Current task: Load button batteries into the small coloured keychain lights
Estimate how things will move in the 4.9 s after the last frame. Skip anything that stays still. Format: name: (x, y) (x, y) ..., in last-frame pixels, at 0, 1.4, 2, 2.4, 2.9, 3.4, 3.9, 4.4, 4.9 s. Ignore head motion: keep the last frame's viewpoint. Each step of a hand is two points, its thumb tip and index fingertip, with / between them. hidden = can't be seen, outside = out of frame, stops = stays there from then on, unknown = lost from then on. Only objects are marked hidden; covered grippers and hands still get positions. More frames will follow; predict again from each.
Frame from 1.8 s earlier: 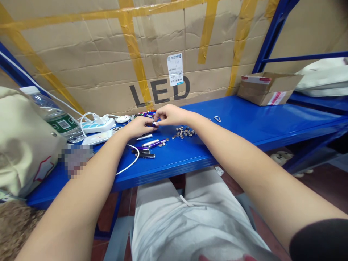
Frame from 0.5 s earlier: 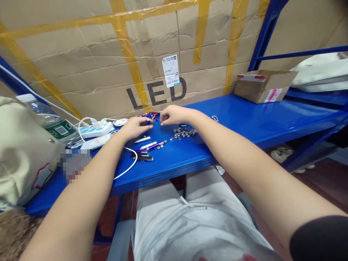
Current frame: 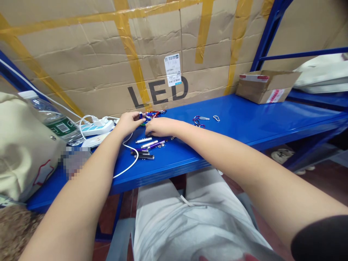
blue keychain light: (141, 116) (151, 121) (152, 118) (153, 116) (153, 120) (154, 117) (150, 117) (156, 115) (154, 116)
left hand: (147, 119)/(146, 118) (154, 129)/(155, 127) (157, 122)/(153, 128) (153, 119)/(150, 120) (155, 122)/(156, 124) (153, 120)/(154, 119) (154, 117)/(156, 117) (154, 116)/(155, 113) (156, 119)/(157, 118)
right hand: (154, 132)/(150, 137) (158, 120)/(153, 118) (155, 114)/(150, 114) (157, 114)/(153, 116) (159, 119)/(154, 122) (156, 116)/(160, 120) (154, 111)/(159, 118) (157, 112)/(161, 117) (152, 107)/(162, 119)

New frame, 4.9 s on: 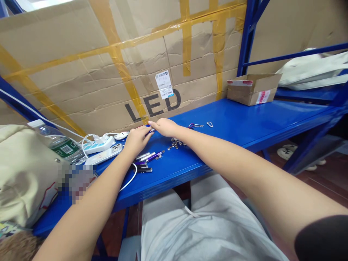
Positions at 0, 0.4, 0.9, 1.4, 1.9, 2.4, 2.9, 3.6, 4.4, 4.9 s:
right hand: (148, 122)/(158, 132) (150, 122)/(159, 131) (152, 121)/(161, 129) (155, 122)/(159, 129) (155, 124)/(159, 129) (155, 128)/(161, 132) (153, 125)/(160, 128) stops

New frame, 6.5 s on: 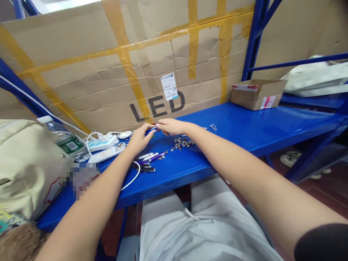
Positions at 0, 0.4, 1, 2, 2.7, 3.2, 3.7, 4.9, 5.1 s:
left hand: (155, 131)/(156, 128) (155, 129)/(155, 129) (151, 130)/(153, 127) (153, 129)/(154, 127) (154, 129)/(155, 125) (153, 128)/(152, 128) (155, 130)/(153, 129) (161, 131)/(160, 131) (162, 132)/(161, 134)
right hand: (155, 126)/(162, 131) (155, 125)/(162, 129) (153, 123)/(157, 130) (154, 124)/(159, 127) (155, 123)/(159, 128) (179, 128)/(182, 127) (187, 133)/(192, 129) (167, 131)/(168, 133) (162, 131)/(164, 134)

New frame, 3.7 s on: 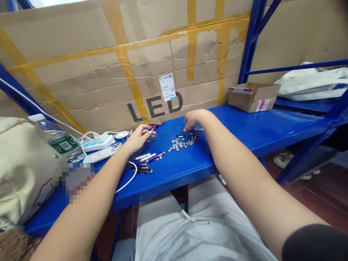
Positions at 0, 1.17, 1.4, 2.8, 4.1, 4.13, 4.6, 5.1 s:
silver keychain light tube: (142, 156) (142, 156) (142, 156) (142, 156) (142, 156) (144, 155) (149, 139) (151, 140)
keychain end cap with carabiner: hidden (163, 131) (161, 133) (152, 131) hidden hidden hidden hidden
left hand: (153, 130)/(151, 129) (159, 131)/(158, 131) (160, 132)/(159, 134) (159, 142)/(154, 140) (140, 158)/(142, 154) (140, 158)/(142, 155) (151, 143)/(152, 137) (158, 146)/(156, 144)
right hand: (185, 133)/(189, 129) (164, 132)/(166, 134) (160, 131)/(162, 134) (151, 132)/(155, 134) (179, 142)/(179, 138) (179, 142)/(178, 138) (176, 141)/(173, 138) (176, 141)/(177, 138)

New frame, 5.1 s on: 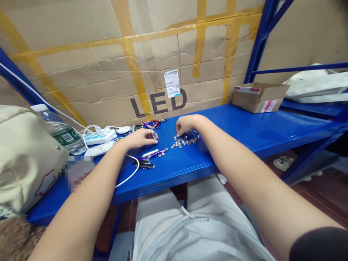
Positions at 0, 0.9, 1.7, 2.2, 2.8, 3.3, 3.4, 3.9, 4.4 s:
silver keychain light tube: (154, 136) (155, 136) (156, 135) (156, 136) (156, 136) (156, 136) (155, 136) (160, 135) (166, 136)
button battery: hidden (174, 134) (155, 128) (154, 130) hidden hidden hidden hidden hidden
left hand: (160, 142)/(158, 140) (160, 142)/(159, 142) (160, 142)/(160, 142) (161, 142)/(161, 142) (161, 143)/(161, 141) (161, 143)/(161, 142) (161, 143)/(161, 141) (159, 139)/(162, 140) (175, 146)/(169, 142)
right hand: (178, 138)/(179, 135) (174, 135)/(177, 134) (157, 128)/(155, 129) (157, 131)/(155, 130) (177, 135)/(178, 133) (175, 139)/(175, 138) (175, 138)/(175, 136) (173, 136)/(171, 134) (174, 134)/(174, 133)

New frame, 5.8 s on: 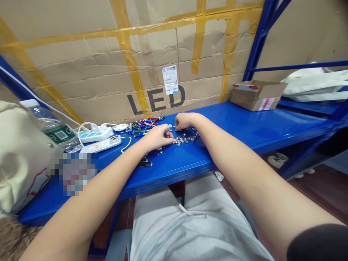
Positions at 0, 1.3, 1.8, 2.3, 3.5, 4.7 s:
right hand: (178, 131)/(178, 130) (178, 140)/(177, 138) (176, 135)/(174, 133) (182, 139)/(178, 140) (183, 140)/(182, 140) (187, 138)/(184, 137)

